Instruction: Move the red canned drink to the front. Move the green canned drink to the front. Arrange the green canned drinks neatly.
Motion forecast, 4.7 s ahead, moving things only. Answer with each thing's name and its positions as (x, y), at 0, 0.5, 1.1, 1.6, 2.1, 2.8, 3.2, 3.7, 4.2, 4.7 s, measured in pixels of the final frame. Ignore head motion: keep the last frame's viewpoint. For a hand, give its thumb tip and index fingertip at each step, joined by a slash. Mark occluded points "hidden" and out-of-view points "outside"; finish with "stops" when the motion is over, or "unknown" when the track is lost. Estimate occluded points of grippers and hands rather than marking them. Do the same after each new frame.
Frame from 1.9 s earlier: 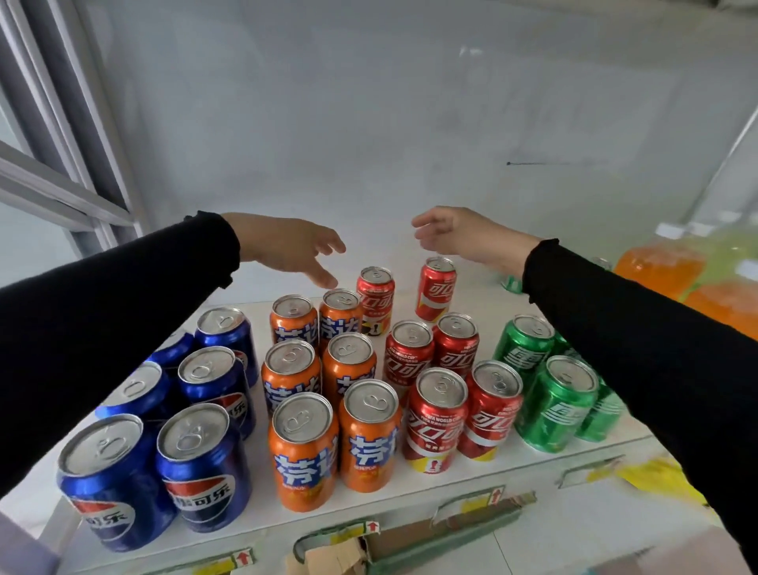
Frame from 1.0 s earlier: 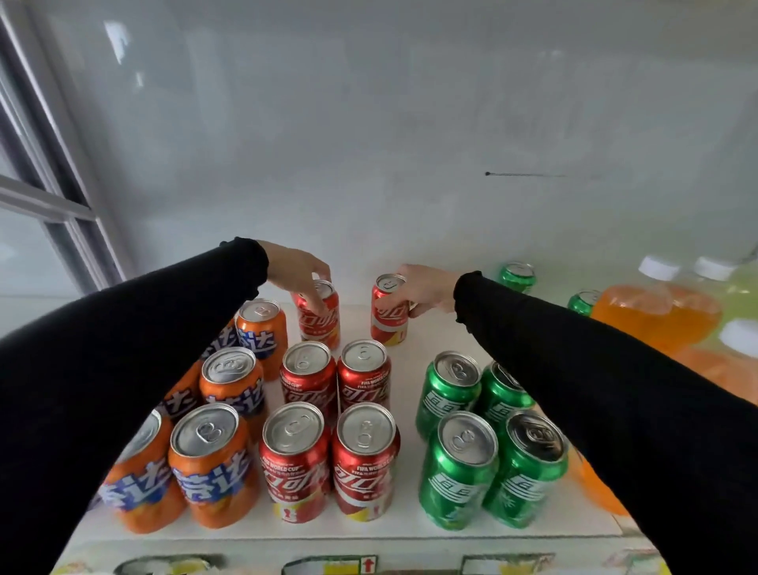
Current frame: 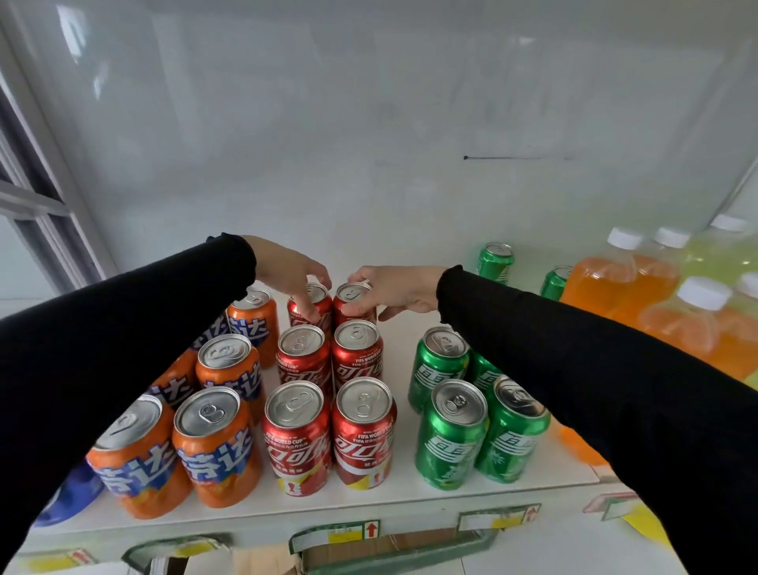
green soda can: (495, 262) (495, 262) (489, 275) (479, 279) (425, 277) (423, 314) (424, 315) (429, 321) (432, 311) (432, 311)
green soda can: (558, 282) (558, 282) (540, 287) (527, 291) (477, 279) (479, 314) (472, 314) (475, 319) (479, 313) (479, 313)
left hand: (318, 321)/(328, 286) (445, 255)/(447, 228) (488, 273)/(500, 256) (485, 281)/(488, 257) (432, 271)/(442, 253) (417, 311)/(446, 295) (437, 308)/(449, 286) (439, 319)/(447, 300) (451, 304)/(453, 270) (477, 439)/(481, 343)
right hand: (340, 310)/(348, 284) (479, 215)/(500, 209) (553, 253)/(576, 265) (534, 264)/(558, 265) (476, 244)/(495, 247) (463, 299)/(480, 295) (454, 278)/(480, 275) (468, 312)/(478, 298) (466, 286)/(481, 264) (568, 404)/(557, 356)

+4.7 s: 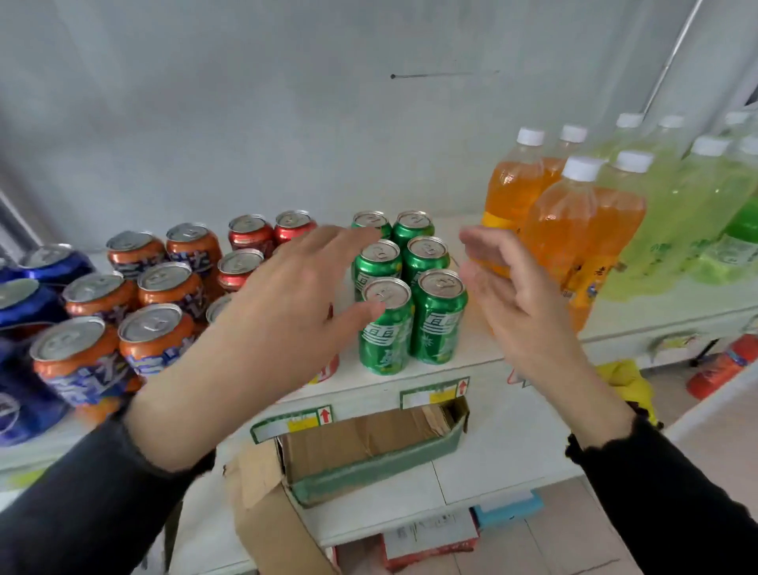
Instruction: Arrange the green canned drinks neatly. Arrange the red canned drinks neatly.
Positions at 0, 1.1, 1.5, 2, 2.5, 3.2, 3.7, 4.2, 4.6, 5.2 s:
red cola can: (251, 234) (251, 234) (251, 234) (251, 234) (251, 234) (251, 234) (251, 234) (251, 234) (251, 234) (233, 235)
left hand: (383, 299)/(385, 221) (417, 356)/(359, 287) (426, 333)/(355, 265) (400, 249)/(374, 242) (397, 241)/(371, 224) (250, 311)/(246, 289) (243, 292)/(254, 266) (249, 266)/(243, 259) (246, 228)/(244, 223) (260, 225)/(259, 214)
right hand: (463, 267)/(460, 236) (429, 353)/(447, 299) (457, 317)/(472, 262) (413, 251)/(420, 250) (412, 242)/(415, 219) (282, 327)/(285, 274) (290, 311)/(291, 259) (278, 266)/(280, 239) (274, 228)/(280, 202) (283, 228)/(289, 211)

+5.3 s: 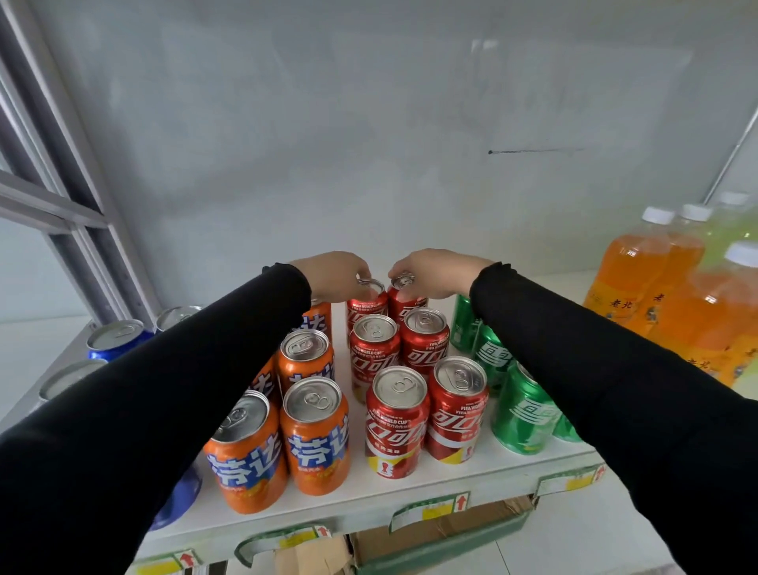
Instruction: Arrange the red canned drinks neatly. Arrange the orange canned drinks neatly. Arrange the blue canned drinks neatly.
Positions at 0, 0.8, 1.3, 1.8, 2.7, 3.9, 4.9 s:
left hand: (377, 290)/(366, 279) (263, 320)/(272, 293) (254, 307)/(251, 274) (249, 364)/(260, 325) (247, 433)/(252, 385) (61, 506)/(22, 437) (118, 372)/(103, 354)
right hand: (398, 293)/(391, 273) (308, 317)/(299, 287) (284, 301)/(275, 273) (288, 358)/(292, 328) (290, 435)/(298, 364) (98, 477)/(112, 394) (130, 377)/(169, 357)

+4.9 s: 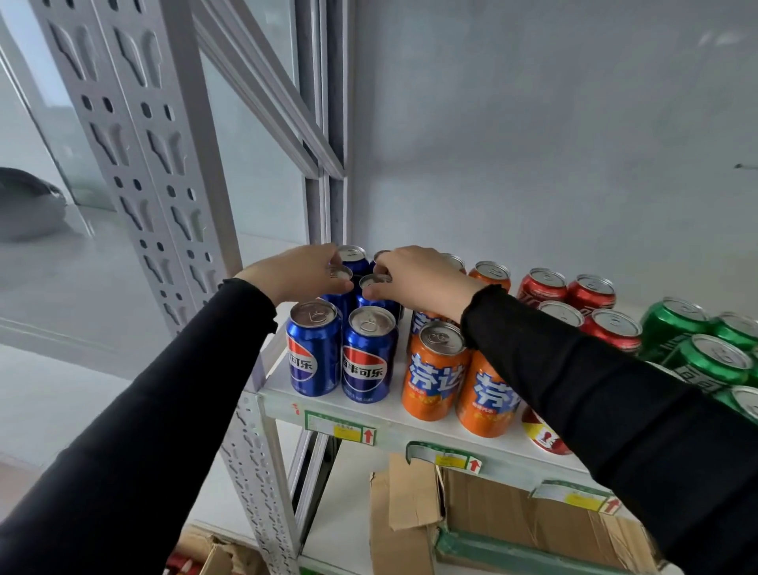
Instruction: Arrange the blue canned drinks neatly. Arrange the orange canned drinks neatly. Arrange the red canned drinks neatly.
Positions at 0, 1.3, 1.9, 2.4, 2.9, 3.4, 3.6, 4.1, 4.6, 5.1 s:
green soda can: (734, 331) (734, 331) (734, 331) (734, 331) (734, 331) (734, 331) (734, 331) (731, 334) (711, 325) (718, 318)
left hand: (352, 285)/(339, 270) (362, 254)/(360, 244) (458, 268)/(455, 242) (453, 280)/(459, 256) (563, 282)/(560, 254) (562, 292)/(553, 270) (595, 288)/(587, 257) (705, 317)/(685, 283) (689, 322)/(669, 297) (751, 361)/(706, 326)
right hand: (362, 290)/(383, 285) (397, 266)/(382, 243) (488, 283)/(483, 250) (501, 280)/(486, 249) (590, 294)/(580, 265) (596, 286)/(596, 255) (688, 267)/(685, 250) (730, 335)/(734, 310) (715, 318)/(718, 309) outside

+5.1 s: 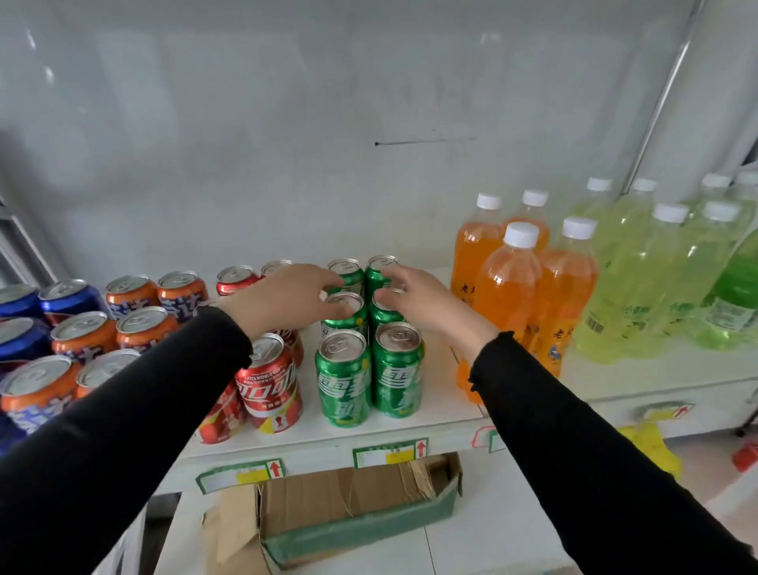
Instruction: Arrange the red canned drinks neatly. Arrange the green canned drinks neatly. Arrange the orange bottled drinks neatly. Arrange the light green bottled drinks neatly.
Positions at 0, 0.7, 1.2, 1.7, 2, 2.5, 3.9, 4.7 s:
green soda can: (398, 369) (398, 369) (400, 368) (405, 366) (405, 365) (420, 360) stops
left hand: (356, 306)/(348, 283) (365, 295)/(341, 262) (363, 357)/(338, 319) (357, 354)/(348, 317) (359, 353)/(343, 315) (479, 354)/(458, 291) (634, 333)/(611, 259) (698, 262)/(649, 216)
right hand: (374, 291)/(379, 269) (370, 278)/(383, 262) (376, 405)/(408, 345) (387, 401)/(414, 345) (389, 403)/(415, 345) (526, 389)/(539, 371) (656, 352)/(676, 330) (662, 340)/(672, 282)

